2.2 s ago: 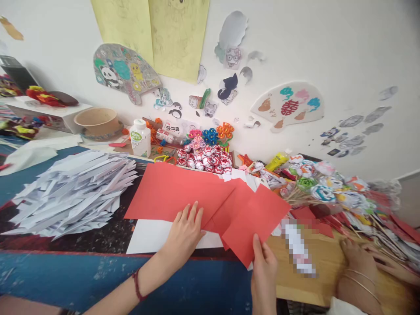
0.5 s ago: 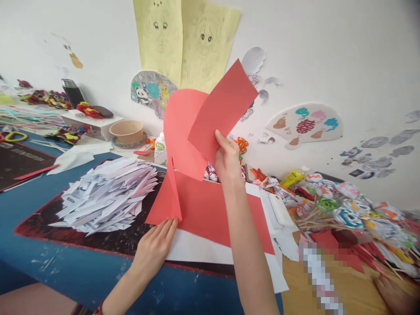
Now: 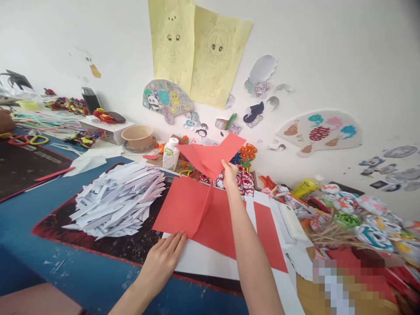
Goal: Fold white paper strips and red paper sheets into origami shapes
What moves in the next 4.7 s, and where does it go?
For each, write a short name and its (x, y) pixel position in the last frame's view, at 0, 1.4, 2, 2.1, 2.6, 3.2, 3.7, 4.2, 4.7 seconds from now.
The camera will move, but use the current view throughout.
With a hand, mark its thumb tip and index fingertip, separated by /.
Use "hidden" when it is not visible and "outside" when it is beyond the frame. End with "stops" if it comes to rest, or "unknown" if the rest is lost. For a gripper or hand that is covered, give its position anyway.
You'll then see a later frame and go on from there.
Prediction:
narrow red paper rectangle: (230, 149) (268, 233) stops
creased red paper square: (205, 159) (211, 173) stops
creased red paper square: (189, 208) (224, 226) (218, 234) (217, 236) (215, 235) (213, 230) (211, 184) (203, 185) (206, 186)
left hand: (174, 247)/(185, 236) (205, 235)/(205, 224) (215, 228)/(213, 228) (215, 229)/(215, 225) (215, 236)/(206, 211) (189, 227)/(182, 236) (194, 198)/(192, 213) (188, 177)/(188, 182) (213, 247)/(217, 226)
right hand: (222, 159)/(223, 166) (231, 229)/(228, 218) (208, 242)/(228, 219) (208, 243)/(224, 221) (215, 247)/(222, 225) (236, 244)/(228, 243) (235, 181)/(232, 184) (227, 194)/(227, 187) (249, 248)/(246, 239)

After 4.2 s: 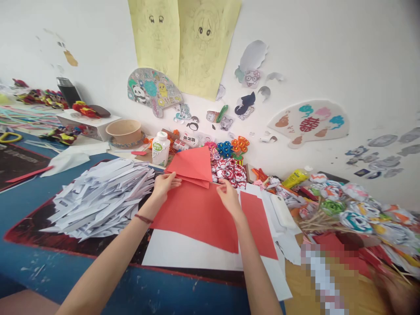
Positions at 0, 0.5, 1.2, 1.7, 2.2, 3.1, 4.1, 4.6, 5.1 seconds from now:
large red paper sheet: (196, 213) (196, 213) (204, 208) (211, 216) (211, 238) (199, 197) (200, 201) (203, 201) (205, 202)
left hand: (178, 172)/(179, 178) (205, 240)/(208, 220) (203, 234)/(206, 220) (204, 253)/(214, 243) unknown
right hand: (219, 188)/(219, 181) (239, 239)/(237, 231) (242, 255)/(239, 246) (253, 250)/(251, 237) (240, 255)/(243, 239) (226, 232)/(221, 222) (218, 222)/(218, 227) stops

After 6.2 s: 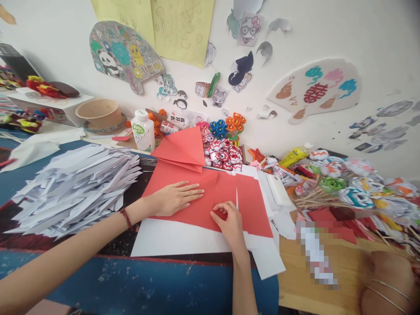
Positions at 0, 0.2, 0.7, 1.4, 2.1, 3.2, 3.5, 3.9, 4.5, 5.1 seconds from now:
left hand: (190, 205)/(205, 196) (190, 205)/(205, 196) (180, 212)/(196, 202) (164, 216)/(184, 202) (156, 204)/(178, 202) (197, 197)/(209, 192) (209, 187)/(217, 181) (212, 185)/(221, 176) (197, 191)/(208, 183) (151, 215)/(168, 203)
right hand: (214, 211)/(214, 210) (215, 212)/(204, 203) (208, 212)/(198, 204) (208, 213)/(198, 204) (208, 213)/(198, 205) (204, 214)/(204, 197) (205, 213)/(202, 199) (205, 213)/(202, 199) (204, 214)/(201, 200) (203, 214)/(198, 203)

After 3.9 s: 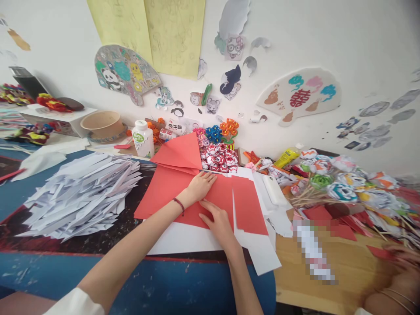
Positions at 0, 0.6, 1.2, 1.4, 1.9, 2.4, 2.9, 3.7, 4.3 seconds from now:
large red paper sheet: (180, 194) (181, 195) (181, 196) (181, 196) (182, 196) (183, 195) (182, 197) (189, 203) (190, 187)
left hand: (209, 186)/(217, 178) (195, 192)/(205, 185) (151, 216)/(167, 204) (138, 225)/(155, 211) (167, 201)/(163, 202) (163, 207)/(159, 205) (159, 207)/(152, 213) unknown
right hand: (202, 213)/(199, 200) (201, 214)/(198, 201) (200, 214)/(195, 204) (200, 214)/(196, 204) (213, 216)/(197, 204) (212, 218)/(197, 211) (215, 216)/(201, 216) (226, 230)/(218, 219) (213, 229)/(205, 219)

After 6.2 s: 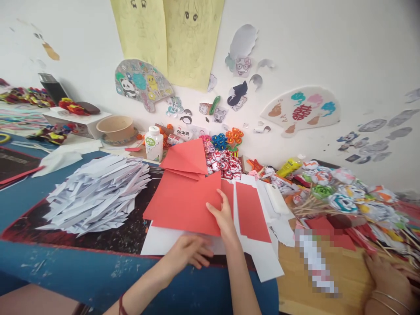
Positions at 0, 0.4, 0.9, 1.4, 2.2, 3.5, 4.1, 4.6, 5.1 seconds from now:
large red paper sheet: (194, 204) (194, 203) (195, 201) (201, 207) (204, 204) stops
left hand: (204, 235)/(208, 245) (185, 222)/(191, 215) (184, 226)/(190, 217) (178, 200)/(177, 198) (196, 228)/(204, 212) stops
right hand: (209, 201)/(218, 189) (229, 217)/(227, 201) (223, 227)/(214, 225) (224, 203)/(225, 211) (208, 231)/(205, 212) (207, 233)/(205, 214) (206, 235)/(204, 216) (219, 244)/(221, 224) (200, 236)/(200, 217)

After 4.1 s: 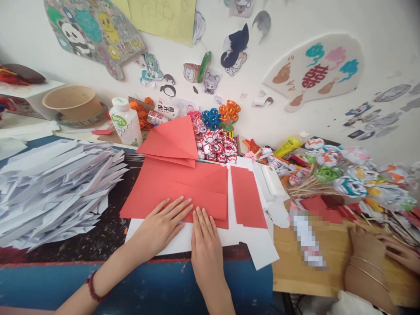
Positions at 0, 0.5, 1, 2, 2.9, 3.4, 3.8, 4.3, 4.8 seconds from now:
left hand: (184, 225)/(195, 207) (185, 224)/(195, 206) (184, 224)/(194, 207) (183, 224)/(193, 206) (191, 229)/(200, 211) (166, 229)/(175, 208) (152, 232)/(160, 209) (163, 201)/(165, 198) (158, 214)/(160, 216)
right hand: (197, 231)/(193, 211) (212, 239)/(214, 218) (190, 233)/(189, 213) (190, 233)/(188, 212) (201, 232)/(199, 216) (213, 229)/(213, 219) (215, 233)/(216, 220) (192, 228)/(186, 213) (221, 235)/(218, 220)

